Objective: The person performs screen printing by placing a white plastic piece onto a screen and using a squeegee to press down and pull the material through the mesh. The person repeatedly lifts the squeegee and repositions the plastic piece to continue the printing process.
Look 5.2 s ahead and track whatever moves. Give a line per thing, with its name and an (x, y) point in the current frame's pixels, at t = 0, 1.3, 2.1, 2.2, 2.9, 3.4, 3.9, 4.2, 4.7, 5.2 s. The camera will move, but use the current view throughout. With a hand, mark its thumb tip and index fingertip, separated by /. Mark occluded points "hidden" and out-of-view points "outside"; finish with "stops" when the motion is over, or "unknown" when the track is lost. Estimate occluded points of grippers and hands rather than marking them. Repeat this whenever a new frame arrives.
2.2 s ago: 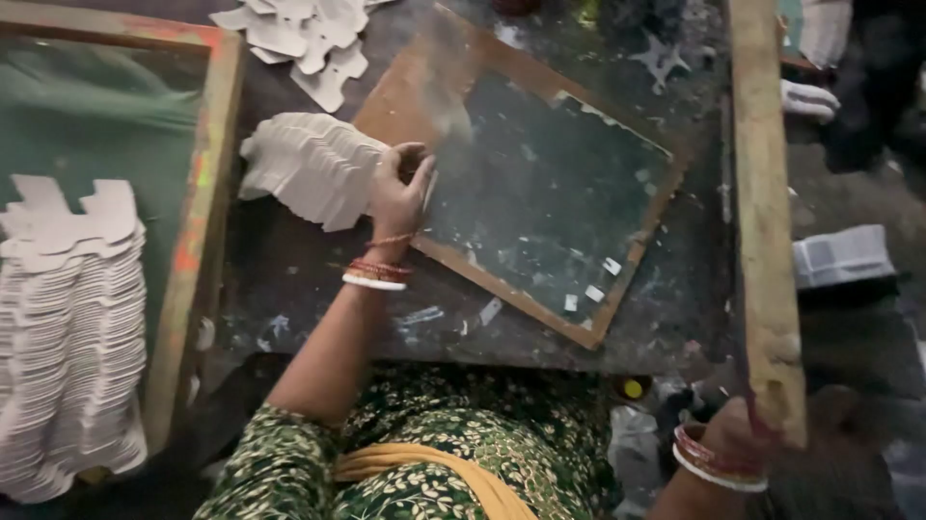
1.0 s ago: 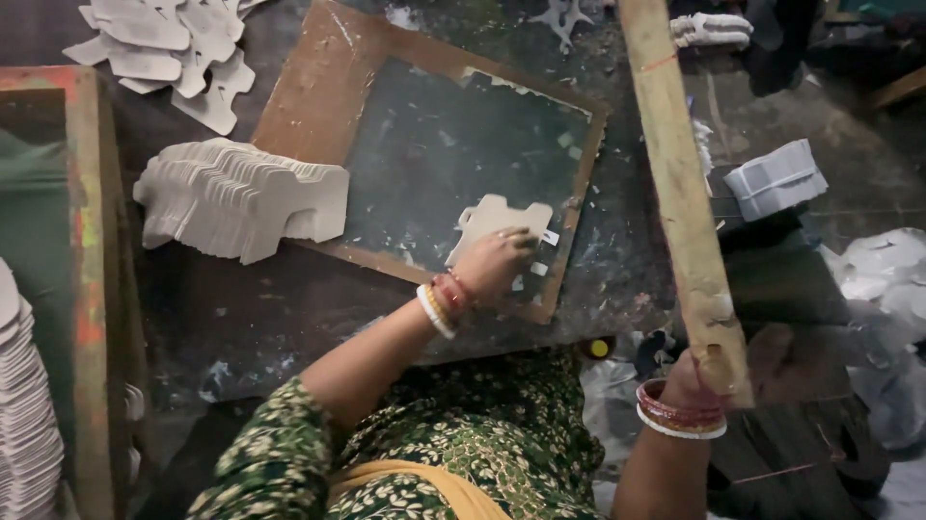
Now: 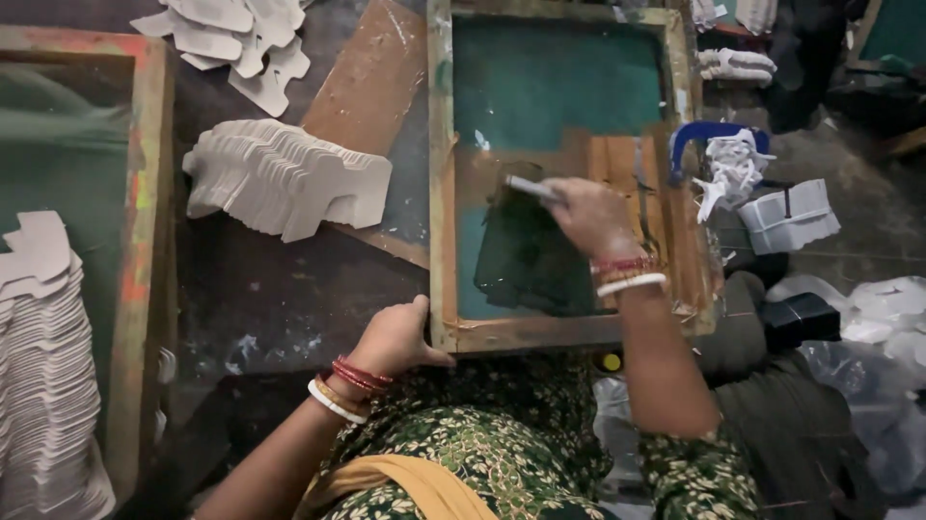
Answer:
wooden screen printing frame with green mesh: (567, 173) (688, 171) (688, 176) (687, 177) (673, 163) (563, 159) (566, 169) (566, 163) (629, 144) (681, 152)
flat ink-stained squeegee: (532, 192) (772, 300) (780, 299) (777, 304) (756, 284) (607, 266) (525, 213) (521, 267) (706, 295) (779, 299)
white plastic cutout: (343, 181) hidden (516, 211) (531, 218) (525, 228) hidden hidden hidden (526, 232) (387, 77)
white plastic cutout: hidden hidden (330, 171) (330, 171) (330, 171) (330, 171) (330, 171) (330, 171) (330, 171) (406, 201)
left hand: (448, 362)/(418, 317) (379, 157)/(364, 143) (528, 246)/(554, 230) (543, 262)/(561, 245) (536, 275)/(548, 269) (452, 339)/(432, 318) (449, 352)/(424, 324) (444, 353)/(425, 320) (492, 291)/(499, 264) (375, 153)/(363, 136)
right hand: (546, 202)/(540, 190) (761, 352)/(781, 325) (772, 343)/(800, 328) (778, 348)/(809, 340) (756, 320)/(759, 299) (613, 282)/(613, 265) (535, 221)/(531, 211) (529, 278)/(510, 265) (675, 315)/(681, 320) (745, 332)/(751, 329)

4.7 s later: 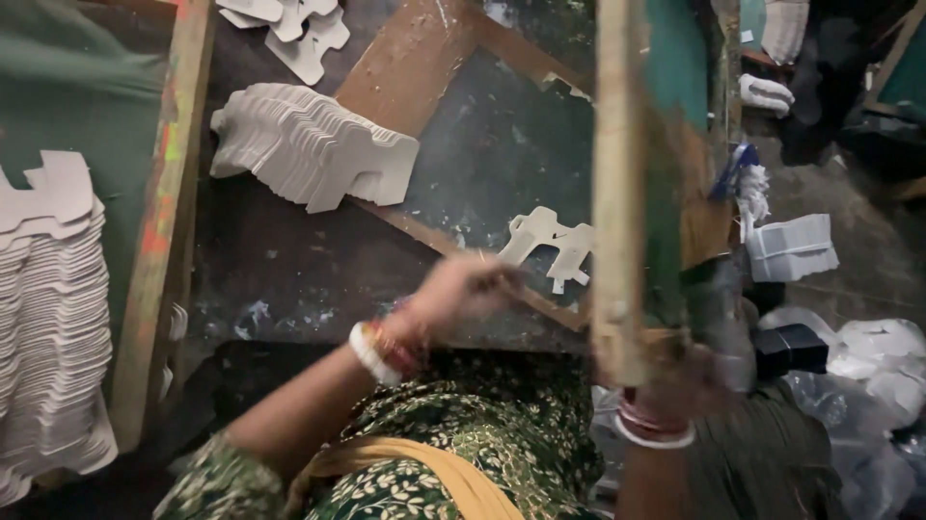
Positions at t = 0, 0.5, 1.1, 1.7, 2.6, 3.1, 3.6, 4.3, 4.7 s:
wooden screen printing frame with green mesh: (654, 166) (703, 178) (704, 196) (717, 211) (590, 182) (599, 183) (686, 170) (729, 191) (723, 202)
flat ink-stained squeegee: (716, 318) (785, 328) (782, 334) (796, 335) (558, 195) (557, 298) (774, 314) (813, 321) (812, 333)
white plastic cutout: (550, 240) (426, 75) hidden hidden hidden hidden hidden hidden hidden
white plastic cutout: (368, 157) (436, 197) (509, 239) (552, 240) hidden hidden (541, 241) hidden hidden
white plastic cutout: hidden hidden (363, 164) (363, 164) (363, 164) (363, 164) (363, 164) (369, 199) (545, 216)
left hand: (511, 295)/(520, 269) (406, 148)/(395, 130) (517, 277)/(524, 267) (548, 295)/(562, 276) (453, 354)/(433, 328) (468, 366)/(440, 346) (509, 220)/(503, 213) (404, 222)/(405, 211) (552, 255)/(571, 244)
right hand: (685, 335)/(689, 341) (751, 356)/(755, 354) (757, 368)/(779, 370) (800, 372)/(832, 365) (569, 214)/(560, 193) (561, 330)/(563, 309) (764, 344)/(788, 335) (786, 355)/(841, 364) (809, 357)/(813, 342)

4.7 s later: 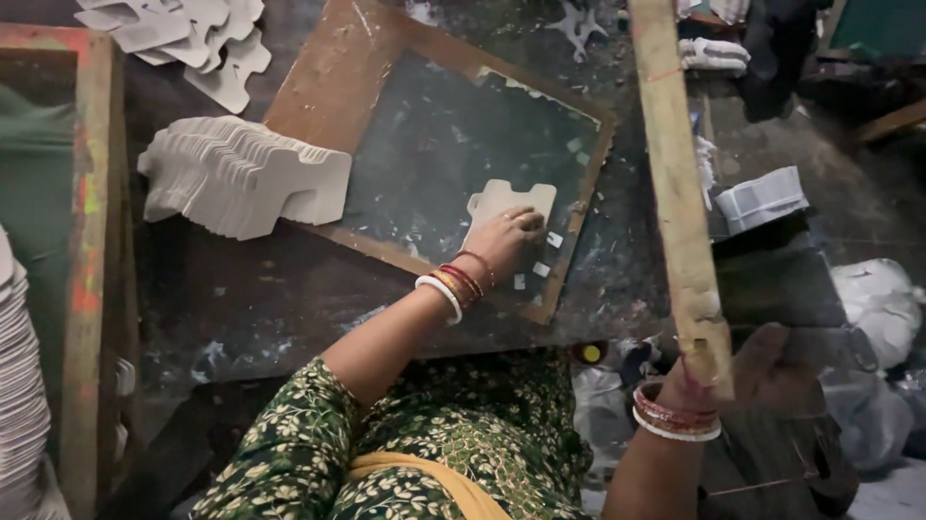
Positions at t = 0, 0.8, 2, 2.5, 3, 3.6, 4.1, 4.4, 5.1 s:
wooden screen printing frame with green mesh: (674, 173) (581, 151) (554, 157) (628, 154) (649, 172) (649, 179) (660, 177) (661, 179) (566, 158)
flat ink-stained squeegee: (778, 296) (579, 269) (546, 283) (716, 286) (746, 294) (749, 294) (756, 289) (756, 293) (570, 284)
white plastic cutout: (509, 209) hidden hidden (505, 236) (509, 233) (513, 227) (519, 201) (511, 229) (448, 248)
left hand: (523, 248)/(542, 234) (474, 327)/(488, 317) (453, 378)/(455, 336) (476, 214)/(469, 209) (502, 239)/(504, 220) (528, 263)/(536, 254) (533, 242)/(537, 242) (518, 271)/(521, 270) (465, 347)/(479, 337)
right hand: (776, 321)/(782, 305) (599, 307)/(601, 284) (561, 309)/(564, 292) (707, 319)/(710, 306) (737, 319)/(746, 295) (740, 320)/(751, 304) (748, 318)/(757, 304) (751, 320)/(768, 304) (583, 309)/(592, 294)

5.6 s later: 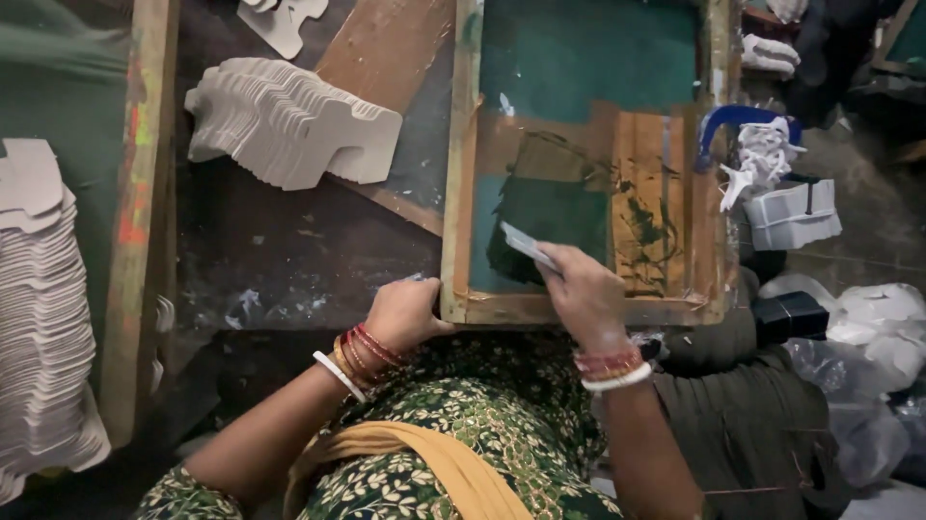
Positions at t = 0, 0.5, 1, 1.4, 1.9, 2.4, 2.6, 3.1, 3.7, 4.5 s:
wooden screen printing frame with green mesh: (593, 144) (591, 144) (719, 151) (738, 156) (756, 177) (738, 190) (744, 194) (747, 173) (658, 143) (587, 158)
flat ink-stained squeegee: (530, 250) (576, 274) (791, 291) (814, 304) (817, 312) (821, 322) (832, 324) (829, 309) (686, 277) (534, 214)
white plastic cutout: (543, 233) (543, 233) (543, 233) (460, 74) hidden hidden hidden hidden hidden hidden
white plastic cutout: (350, 134) (350, 134) (350, 134) (355, 145) (361, 158) (542, 200) (541, 213) (555, 195) (535, 208) hidden
left hand: (454, 325)/(434, 299) (469, 335)/(440, 313) (495, 206)/(492, 202) (420, 116)/(412, 99) (397, 198)/(397, 187) (550, 239)/(573, 224) (544, 271)/(562, 252) (565, 238)/(574, 232) (539, 317)/(548, 307) (468, 336)/(443, 305)
right hand: (541, 261)/(540, 244) (591, 293)/(592, 275) (725, 303)/(780, 318) (739, 352)/(760, 386) (777, 346)/(819, 355) (764, 349)/(814, 361) (761, 337)/(815, 350) (756, 347)/(819, 349) (674, 304)/(689, 288) (551, 222)/(544, 210)

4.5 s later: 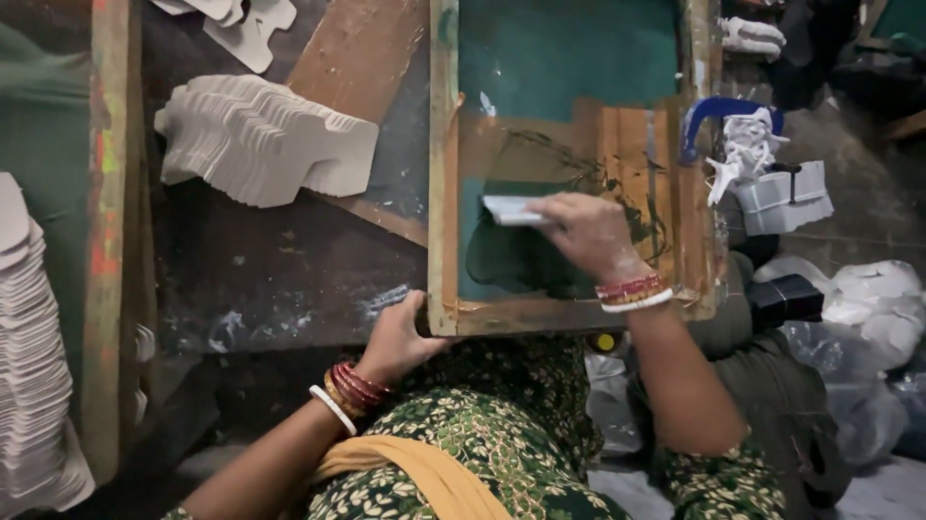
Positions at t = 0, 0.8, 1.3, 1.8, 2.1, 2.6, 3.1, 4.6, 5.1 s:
wooden screen printing frame with green mesh: (573, 152) (568, 147) (568, 152) (570, 144) (590, 153) (696, 133) (731, 148) (742, 185) (712, 166)
flat ink-stained squeegee: (521, 211) (648, 251) (552, 170) (512, 284) (556, 285) (796, 284) hidden (833, 319) (802, 296)
stack of white plastic cutouts: (265, 140) (265, 140) (265, 140) (265, 140) (265, 140) (265, 140) (242, 145) (276, 150) (276, 150)
white plastic cutout: hidden hidden hidden hidden hidden hidden hidden (539, 193) (520, 216)
left hand: (459, 337)/(434, 307) (450, 328)/(432, 298) (445, 336)/(422, 306) (442, 338)/(421, 310) (474, 362)/(458, 335) (474, 179)/(473, 175) (284, 151)/(193, 95) (551, 249)/(565, 227) (537, 282)/(543, 257)
right hand: (539, 218)/(531, 207) (664, 279)/(644, 267) (570, 186)/(558, 163) (512, 304)/(498, 283) (559, 307)/(558, 289) (733, 319)/(792, 334) (740, 331)/(774, 332) (759, 347)/(821, 354) (794, 332)/(824, 311)

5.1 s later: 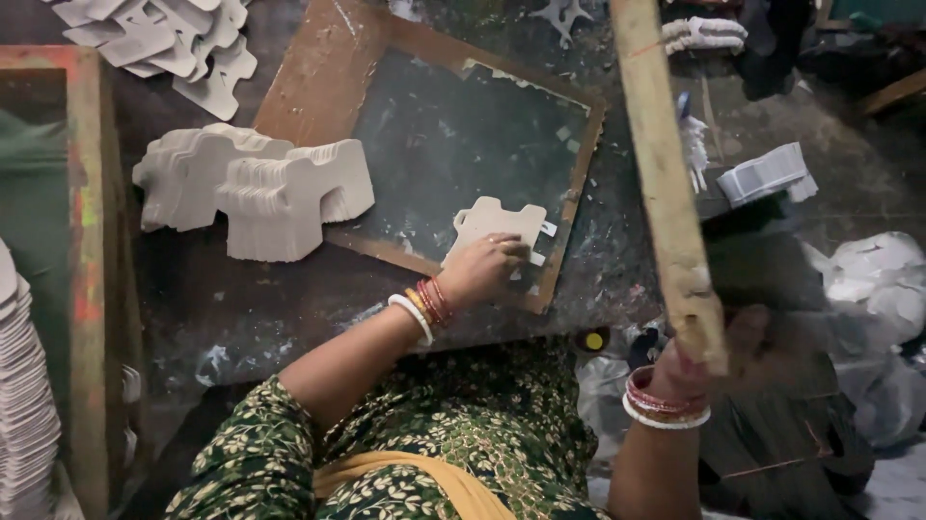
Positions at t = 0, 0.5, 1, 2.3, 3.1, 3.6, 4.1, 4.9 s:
wooden screen printing frame with green mesh: (663, 162) (540, 164) (532, 161) (679, 156) (667, 172) (560, 147) (532, 163) (602, 136)
flat ink-stained squeegee: (764, 277) (494, 239) (492, 287) (782, 290) (769, 295) (575, 273) (503, 187) (685, 279)
white plastic cutout: (330, 176) (330, 176) (330, 176) (328, 181) (500, 227) (447, 239) stops
left hand: (520, 292)/(524, 267) (439, 349)/(408, 322) (423, 355)/(403, 330) (379, 209)/(376, 197) (517, 275)/(528, 260) (472, 308)/(483, 310) (428, 353)/(403, 326) (451, 228)/(447, 227)
right hand: (760, 312)/(789, 290) (513, 243)/(510, 237) (503, 297)/(482, 287) (733, 322)/(769, 331) (752, 335)/(802, 325) (584, 299)/(590, 284) (512, 203)/(507, 191) (673, 309)/(680, 294)

